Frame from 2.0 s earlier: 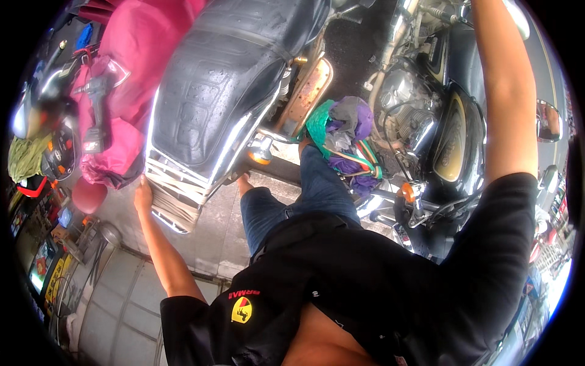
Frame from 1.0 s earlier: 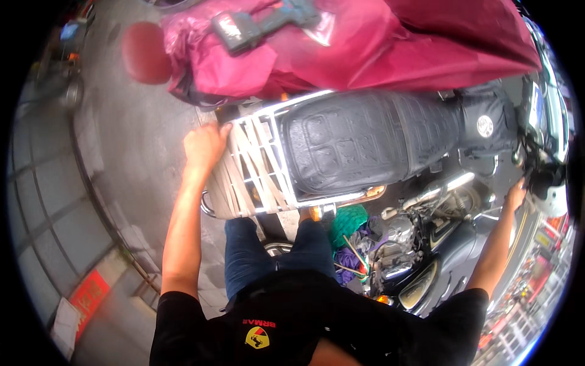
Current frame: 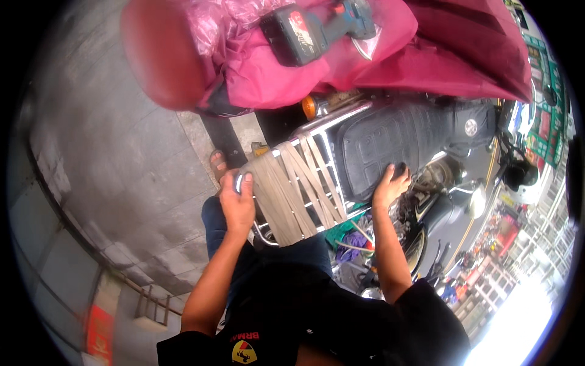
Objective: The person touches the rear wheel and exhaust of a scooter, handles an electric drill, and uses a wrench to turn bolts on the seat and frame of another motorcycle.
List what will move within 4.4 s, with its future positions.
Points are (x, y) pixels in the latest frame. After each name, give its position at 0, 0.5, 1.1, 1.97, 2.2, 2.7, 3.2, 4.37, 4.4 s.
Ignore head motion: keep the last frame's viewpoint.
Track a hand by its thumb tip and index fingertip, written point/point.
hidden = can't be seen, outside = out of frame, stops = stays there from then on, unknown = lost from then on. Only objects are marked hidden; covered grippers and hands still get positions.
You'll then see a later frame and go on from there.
black motorcycle with strap-wrapped chrome rack: (413, 135) (420, 133) (426, 153) (426, 153) (426, 153) hidden hidden hidden hidden
left hand: (247, 176)/(240, 172) (243, 179)/(237, 174) (153, 179)/(154, 183) (39, 179)/(42, 176) unknown
right hand: (390, 167)/(406, 167) (386, 165)/(402, 168) (291, 192)/(311, 182) (189, 134)/(203, 134) (125, 78)/(133, 78) unknown

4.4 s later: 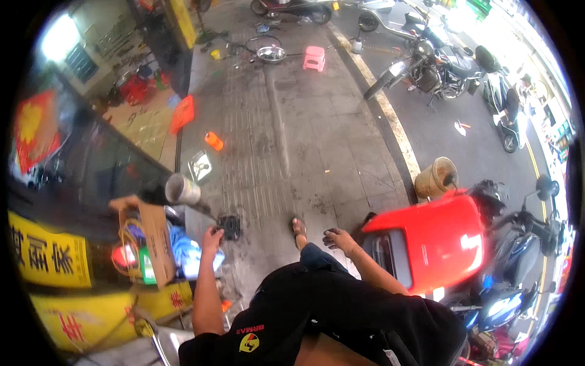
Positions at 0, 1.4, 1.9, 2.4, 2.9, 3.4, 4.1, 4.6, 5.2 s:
left hand: (220, 234)/(220, 234) (222, 117)/(223, 121) (226, 53)/(226, 55) (224, 57)/(224, 60) (225, 49)/(225, 52) (209, 40)/(208, 43) (213, 44)/(213, 48) (213, 45)/(211, 47) (219, 42)/(218, 44)
right hand: (326, 233)/(323, 235) (305, 73)/(305, 77) (298, 67)/(300, 71) (293, 54)/(294, 57) (281, 24)/(282, 28) (271, 42)/(273, 44) (269, 32)/(271, 36) (269, 37)/(270, 41) (274, 36)/(276, 40)

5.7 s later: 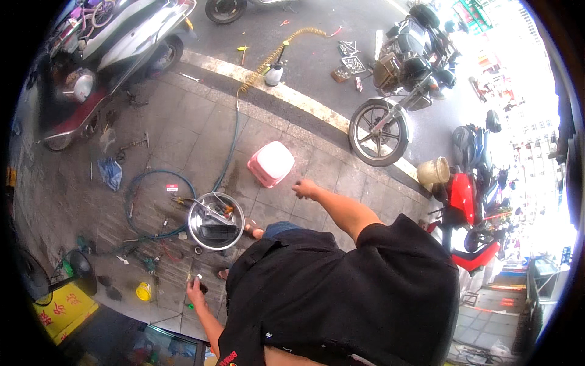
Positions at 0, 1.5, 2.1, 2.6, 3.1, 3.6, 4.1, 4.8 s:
left hand: (196, 280)/(197, 279) (247, 237)/(248, 242) (268, 138)/(264, 141) (300, 50)/(299, 52) (322, 24)/(322, 27) (339, 30)/(337, 32) (352, 56)/(349, 55) (360, 56)/(359, 58)
right hand: (291, 189)/(294, 191) (363, 195)/(361, 198) (364, 128)/(362, 132) (369, 97)/(367, 101) (382, 43)/(382, 47) (419, 45)/(422, 47) (425, 49)/(429, 51) (423, 49)/(428, 53)

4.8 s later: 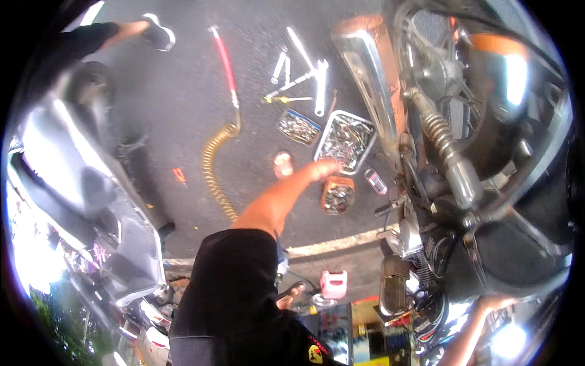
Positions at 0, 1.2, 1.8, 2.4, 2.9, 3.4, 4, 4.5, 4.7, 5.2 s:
silver ring wrench: (335, 167) (347, 354) (289, 334) (367, 353) (376, 337) (400, 328) (427, 316) (450, 300) (475, 295) hidden
left hand: (339, 167)/(338, 169) (317, 351)/(322, 345) (346, 338)/(343, 335) (341, 295)/(338, 290) (406, 300)/(406, 295) (420, 292)/(419, 287) (451, 291)/(451, 288) (468, 280)/(468, 277) (472, 277)/(470, 275) (487, 268)/(486, 267)
right hand: (522, 277)/(535, 269) (345, 360)/(337, 355) (293, 334)/(292, 331) (368, 354)/(369, 352) (377, 338)/(378, 334) (399, 329)/(398, 328) (429, 316)/(430, 314) (451, 299)/(450, 299) (474, 296)/(473, 295) (474, 283)/(472, 283)

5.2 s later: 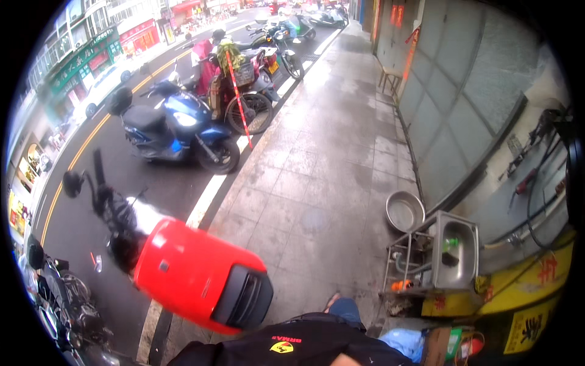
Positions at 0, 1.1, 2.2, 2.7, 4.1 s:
silver ring wrench: hidden hidden (313, 60) (269, 48) (240, 75)
left hand: (255, 321)/(254, 321) (313, 100)/(312, 104) (290, 54)/(291, 56) (265, 48)/(265, 49) (240, 74)/(239, 74)
right hand: (369, 336)/(372, 340) (388, 174)/(390, 178) (314, 60)/(316, 62) (273, 46)/(274, 49) (244, 53)/(244, 52)

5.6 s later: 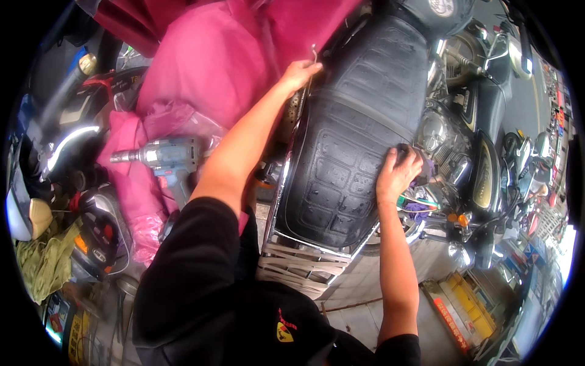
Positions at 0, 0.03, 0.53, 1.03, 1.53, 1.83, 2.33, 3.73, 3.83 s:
silver ring wrench: (314, 66) (311, 64) (309, 71) (309, 82) (300, 108) (304, 91) hidden hidden hidden
left hand: (317, 65)/(315, 67) (316, 66)/(313, 65) (314, 72)/(304, 66) (306, 84)/(310, 74) (301, 111)/(302, 104) (310, 94)/(313, 90) (301, 92)/(306, 96) stops

